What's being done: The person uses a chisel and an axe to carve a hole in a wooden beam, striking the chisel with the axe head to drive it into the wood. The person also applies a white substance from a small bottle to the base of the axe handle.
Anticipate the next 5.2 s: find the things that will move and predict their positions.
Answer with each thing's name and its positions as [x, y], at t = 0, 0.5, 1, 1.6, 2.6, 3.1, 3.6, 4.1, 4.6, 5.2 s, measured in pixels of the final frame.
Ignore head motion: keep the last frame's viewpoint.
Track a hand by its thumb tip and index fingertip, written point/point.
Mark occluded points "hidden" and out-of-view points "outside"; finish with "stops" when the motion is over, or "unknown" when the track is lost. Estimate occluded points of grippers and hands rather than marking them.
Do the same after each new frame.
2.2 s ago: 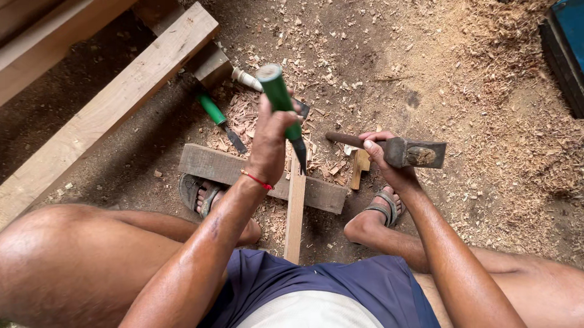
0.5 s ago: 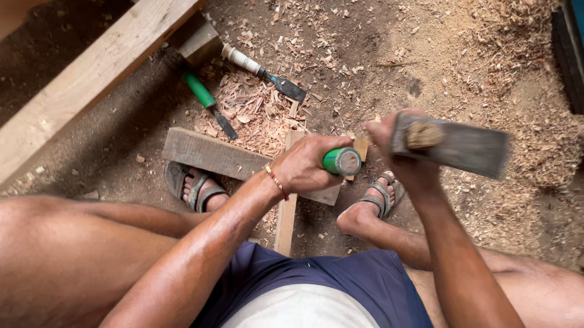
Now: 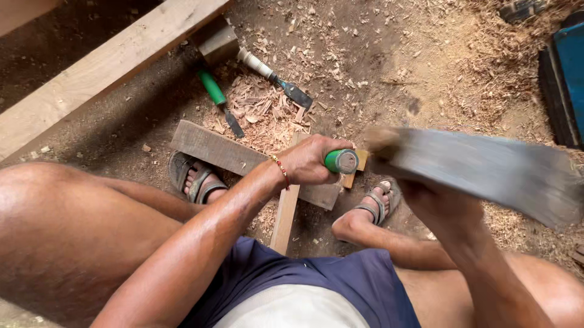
green-handled chisel with metal ring: [336, 161] [334, 170] [353, 156] [301, 127] [324, 156] [318, 148] [320, 142] [323, 136] [325, 121] [353, 143]
axe with wooden handle: [447, 166] [469, 197] [506, 199] [481, 157] [446, 157] [414, 200] [374, 174] [397, 227] [402, 216] [443, 203]
left hand: [333, 181]/[347, 167] [335, 183]/[348, 164] [369, 164]/[359, 144] [333, 142]/[317, 135] [346, 176]/[335, 160] [341, 168]/[337, 154] [333, 177]/[333, 156] [353, 149]/[345, 142] [340, 135]/[343, 113] [356, 166]/[375, 149]
right hand: [377, 162]/[397, 161] [391, 174]/[415, 168] [421, 158]/[451, 153] [402, 161]/[421, 154] [369, 187]/[387, 153] [369, 158]/[368, 145] [365, 187]/[363, 156] [347, 226]/[349, 215] [348, 221]/[349, 210] [385, 189]/[387, 190]

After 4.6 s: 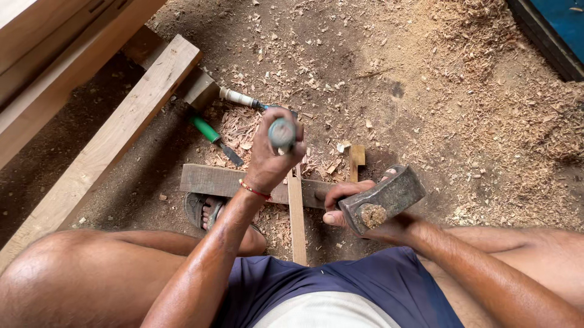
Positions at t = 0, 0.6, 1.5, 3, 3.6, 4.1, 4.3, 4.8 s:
green-handled chisel with metal ring: [283, 137] [314, 148] [339, 174] [296, 141] [263, 151] [263, 162] [263, 162] [272, 166]
axe with wooden handle: [377, 202] [408, 179] [507, 188] [395, 224] [386, 202] [381, 206] [377, 205] [391, 154]
left hand: [301, 145]/[295, 126] [324, 168]/[335, 148] [332, 191]/[357, 166] [313, 151]/[313, 140] [273, 152]/[260, 140] [272, 170]/[260, 158] [275, 171]/[261, 159] [288, 175]/[278, 162]
right hand: [326, 220]/[330, 210] [352, 181]/[357, 181] [451, 167]/[463, 163] [342, 233]/[351, 223] [334, 214]/[343, 212] [331, 225]/[340, 216] [328, 225]/[339, 216] [329, 175]/[332, 161]

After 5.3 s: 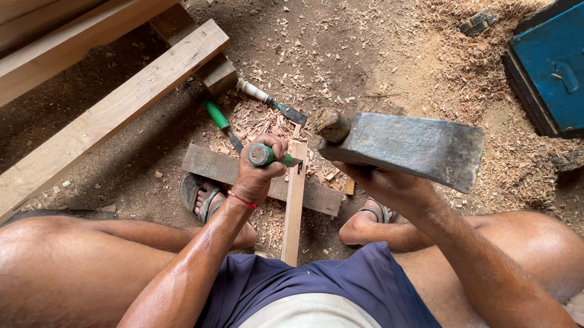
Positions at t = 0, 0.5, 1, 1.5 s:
axe with wooden handle: [392, 148] [378, 151] [368, 155] [357, 173]
left hand: [284, 170]/[277, 157] [286, 172]/[280, 157] [286, 171]/[279, 157] [305, 165]/[300, 143]
right hand: [341, 168]/[341, 153] [336, 173]/[339, 160] [333, 176]/[339, 165] [331, 171]/[340, 161]

